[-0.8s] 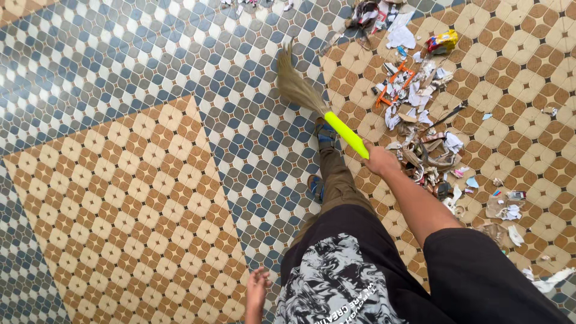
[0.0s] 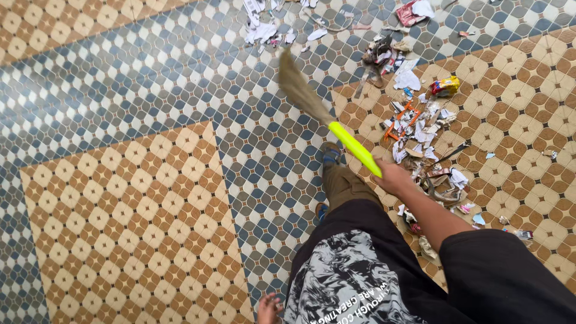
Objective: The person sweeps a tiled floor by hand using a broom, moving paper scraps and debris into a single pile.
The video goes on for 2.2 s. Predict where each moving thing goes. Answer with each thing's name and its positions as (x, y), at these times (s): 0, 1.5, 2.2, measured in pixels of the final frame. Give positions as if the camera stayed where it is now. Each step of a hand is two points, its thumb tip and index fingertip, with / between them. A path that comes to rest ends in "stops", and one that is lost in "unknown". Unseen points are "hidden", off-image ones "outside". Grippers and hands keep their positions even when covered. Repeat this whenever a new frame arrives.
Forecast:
grass broom with neon yellow handle: (331, 124) (225, 43) (311, 3)
left hand: (276, 297)/(274, 289) (267, 66)/(266, 73) (316, 53)/(310, 46)
right hand: (373, 178)/(376, 156) (260, 76)/(265, 68) (295, 47)/(301, 49)

